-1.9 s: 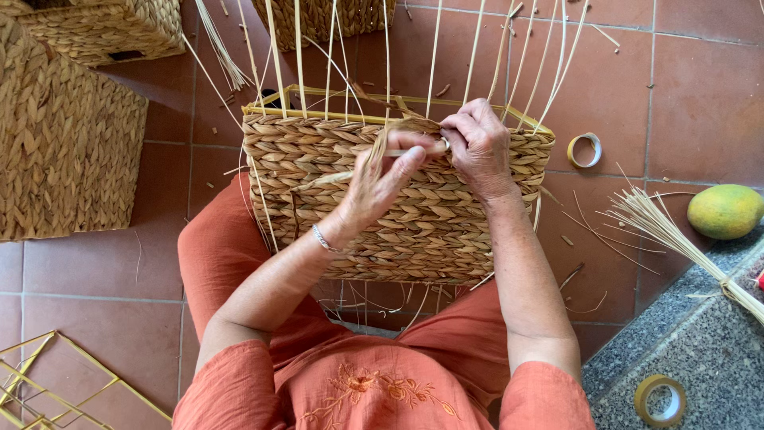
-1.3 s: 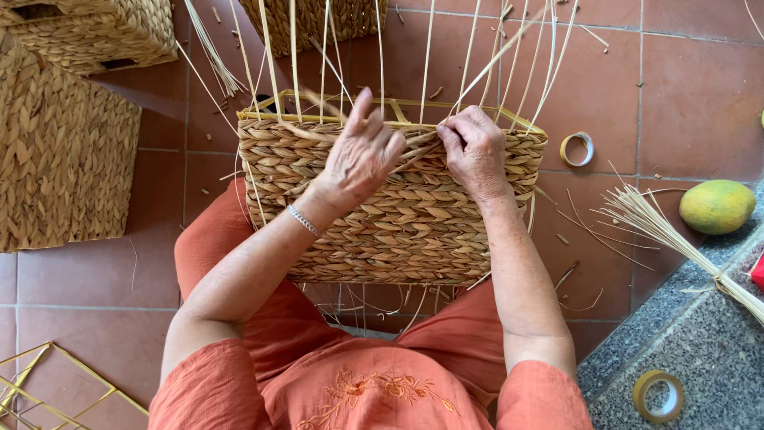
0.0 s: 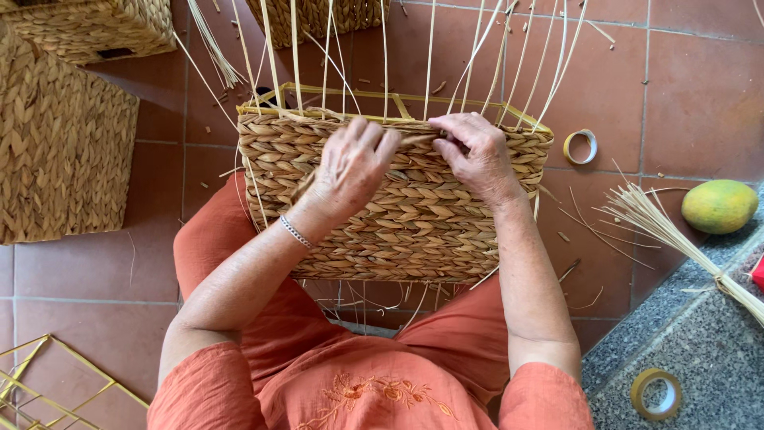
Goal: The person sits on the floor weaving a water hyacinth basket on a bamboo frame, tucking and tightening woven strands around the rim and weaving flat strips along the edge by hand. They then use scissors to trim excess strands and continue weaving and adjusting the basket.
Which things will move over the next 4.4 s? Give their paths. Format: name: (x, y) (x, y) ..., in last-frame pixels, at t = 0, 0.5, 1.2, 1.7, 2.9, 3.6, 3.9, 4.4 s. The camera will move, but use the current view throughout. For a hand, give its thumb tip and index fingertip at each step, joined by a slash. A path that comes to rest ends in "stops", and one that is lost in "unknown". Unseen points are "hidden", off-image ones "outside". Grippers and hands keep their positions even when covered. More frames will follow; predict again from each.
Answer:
unfinished woven basket on yellow frame: (394, 198) (394, 199) (394, 198) (394, 199) (391, 196) (390, 190) (387, 176) (392, 177)
water hyacinth weaving strands: (415, 135) (415, 106) (419, 144) (403, 145) (384, 158) (366, 143) (410, 171) (405, 172)
left hand: (384, 146)/(387, 138) (409, 120)/(405, 116) (408, 162)/(398, 121) (362, 160)/(370, 156) (337, 193)/(339, 180) (293, 113)/(292, 95) (391, 144)/(407, 116) (406, 147)/(411, 128)
right hand: (433, 142)/(433, 123) (438, 126)/(439, 118) (429, 126)/(427, 124) (427, 117)/(433, 122) (415, 145)/(407, 133) (417, 146)/(419, 143) (417, 152)/(421, 144) (426, 149)/(424, 142)

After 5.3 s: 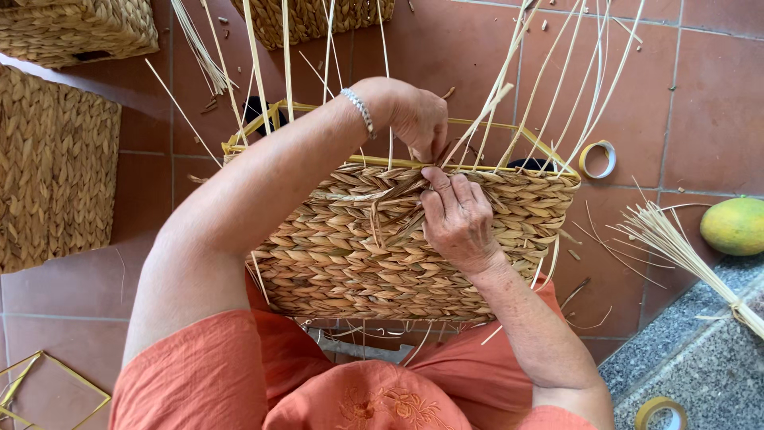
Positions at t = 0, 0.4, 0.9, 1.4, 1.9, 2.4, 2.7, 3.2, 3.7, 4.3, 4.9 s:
water hyacinth weaving strands: (400, 215) (402, 213) (403, 212) (413, 219) (428, 203) (437, 182) (433, 183) (434, 183) (433, 183) (430, 183) (428, 168)
left hand: (424, 162)/(432, 163) (423, 167)/(435, 167) (425, 167)/(434, 169) (426, 172)/(430, 176) (430, 151)/(418, 148) (427, 113)/(446, 100) (405, 147)/(445, 169) (399, 154)/(420, 168) (399, 154)/(437, 153) (397, 169)/(402, 164) (401, 185)/(418, 187)
right hand: (431, 198)/(432, 195) (430, 212)/(433, 197) (437, 203)/(434, 195) (429, 217)/(439, 203) (424, 205)/(444, 200) (448, 191)/(449, 175) (445, 193)/(438, 175) (447, 195)/(442, 176) (448, 196)/(441, 179) (438, 196)/(438, 184) (423, 190)/(411, 152)

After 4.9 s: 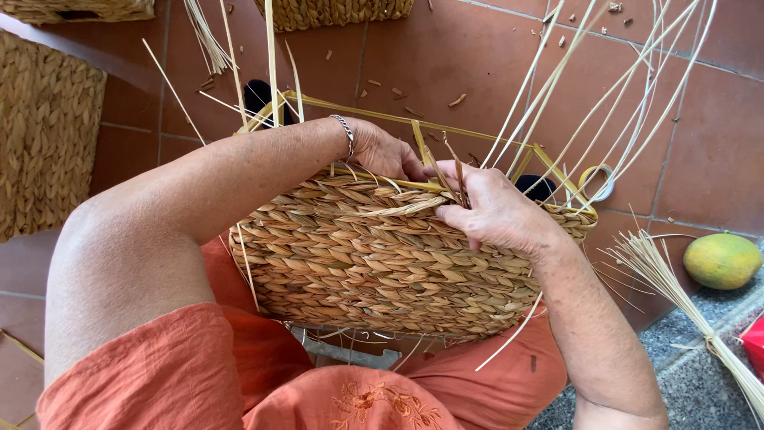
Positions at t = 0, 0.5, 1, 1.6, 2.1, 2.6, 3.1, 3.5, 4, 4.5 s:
water hyacinth weaving strands: (444, 189) (449, 196) (447, 185) (452, 198) (453, 213) (456, 208) (444, 199) (449, 200) (442, 198) (437, 200)
left hand: (408, 196)/(425, 199) (419, 184)/(427, 188) (417, 185)/(423, 191) (418, 181)/(421, 183) (394, 170)/(390, 167) (396, 144)/(390, 131) (425, 173)/(430, 170) (426, 184)/(426, 186) (414, 182)/(429, 183) (412, 192)/(441, 194)
right hand: (438, 212)/(427, 169) (450, 206)/(457, 178) (449, 204)/(435, 176) (467, 206)/(471, 196) (443, 251)/(452, 245) (461, 221)/(466, 212) (452, 194)/(461, 191) (463, 202)/(470, 201) (454, 193)/(457, 186) (450, 191)/(458, 191)

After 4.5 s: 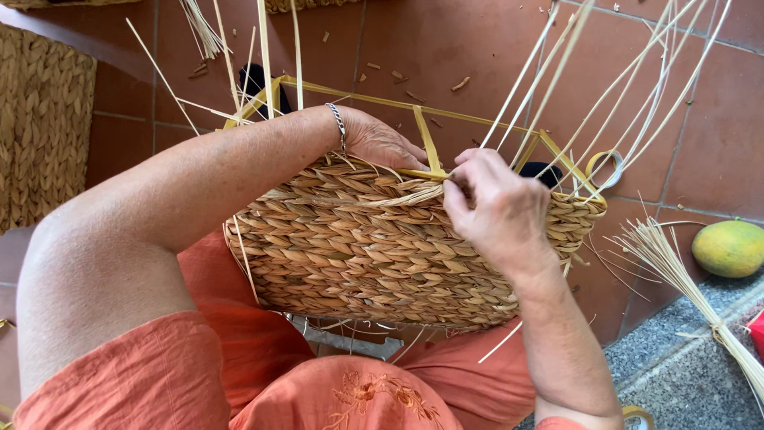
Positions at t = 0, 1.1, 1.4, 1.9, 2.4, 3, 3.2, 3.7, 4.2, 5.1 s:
water hyacinth weaving strands: (437, 191) (456, 203) (462, 201) (456, 209) (446, 198) (437, 197) (440, 197) (442, 198) (446, 197) (427, 196)
left hand: (412, 183)/(442, 184) (413, 176)/(412, 177) (394, 167)/(390, 166) (406, 154)/(418, 160) (420, 177)/(421, 164) (447, 178)/(449, 170) (441, 180)/(447, 178) (435, 187)/(438, 181) (451, 162)/(445, 168) (438, 172)/(443, 179)
right hand: (451, 182)/(459, 182) (483, 212)/(485, 204) (494, 213)/(499, 193) (475, 207)/(483, 198) (453, 197)/(461, 187) (446, 203)/(449, 189) (450, 199)/(457, 193) (459, 193)/(467, 191) (471, 186)/(479, 190) (446, 200)/(449, 180)

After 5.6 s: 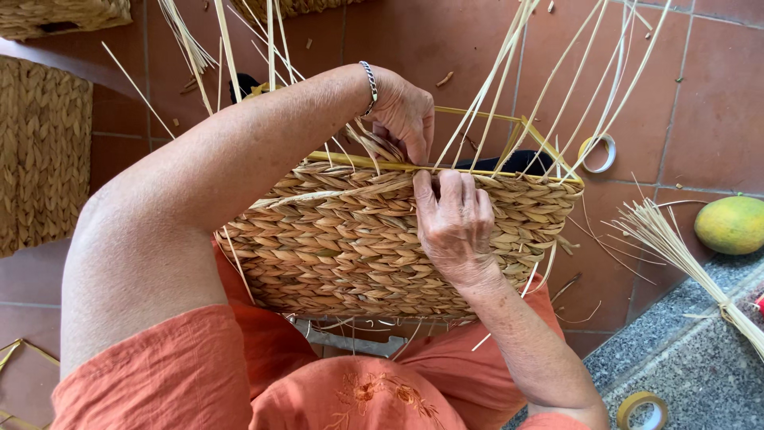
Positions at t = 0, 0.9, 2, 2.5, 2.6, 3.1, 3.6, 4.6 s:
unfinished woven basket on yellow frame: (392, 233) (394, 233) (390, 237) (390, 235) (392, 235) (395, 234) (391, 243) (395, 252)
water hyacinth weaving strands: (406, 183) (419, 182) (409, 188) (409, 181) (409, 179) (402, 176) (361, 196) (388, 190)
left hand: (418, 169)/(418, 167) (419, 141)/(407, 139) (410, 163)/(408, 168) (398, 160)/(397, 162) (394, 159)/(389, 162) (364, 150)/(365, 148) (348, 173)/(348, 167) (314, 186)/(324, 165)
right hand: (426, 189)/(424, 170) (434, 193)/(440, 177) (421, 168)/(415, 170) (436, 188)/(431, 158) (433, 183)/(434, 162) (429, 164)/(432, 155) (413, 219)/(385, 188) (516, 206)/(569, 186)

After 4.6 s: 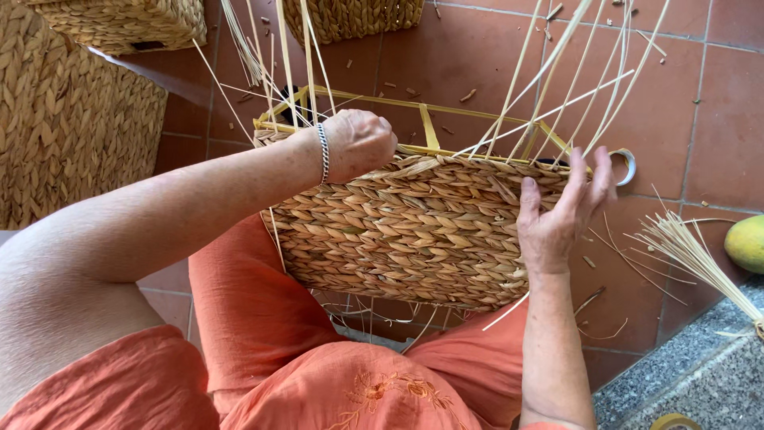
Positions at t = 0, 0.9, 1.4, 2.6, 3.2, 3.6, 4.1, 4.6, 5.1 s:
unfinished woven basket on yellow frame: (415, 221) (407, 206) (413, 212) (404, 210) (411, 208) (406, 209) stops
water hyacinth weaving strands: (412, 168) (436, 52) (392, 149) (379, 114) (392, 107) (395, 154) (388, 151) (379, 139) (361, 142)
left hand: (348, 163)/(358, 146) (468, 128)/(462, 110) (331, 169)/(332, 157) (395, 190)/(409, 168) (378, 101)/(392, 107) (377, 145)/(379, 104) (363, 144)/(355, 137) (356, 152)/(368, 135) (372, 194)/(388, 183)
right hand: (526, 181)/(574, 158) (515, 150)/(561, 122) (527, 163)/(571, 139) (430, 134)/(430, 124) (426, 126)/(425, 119) (418, 136)/(414, 134) (416, 122)/(428, 94) (401, 153)/(391, 130) (399, 147)/(396, 133)

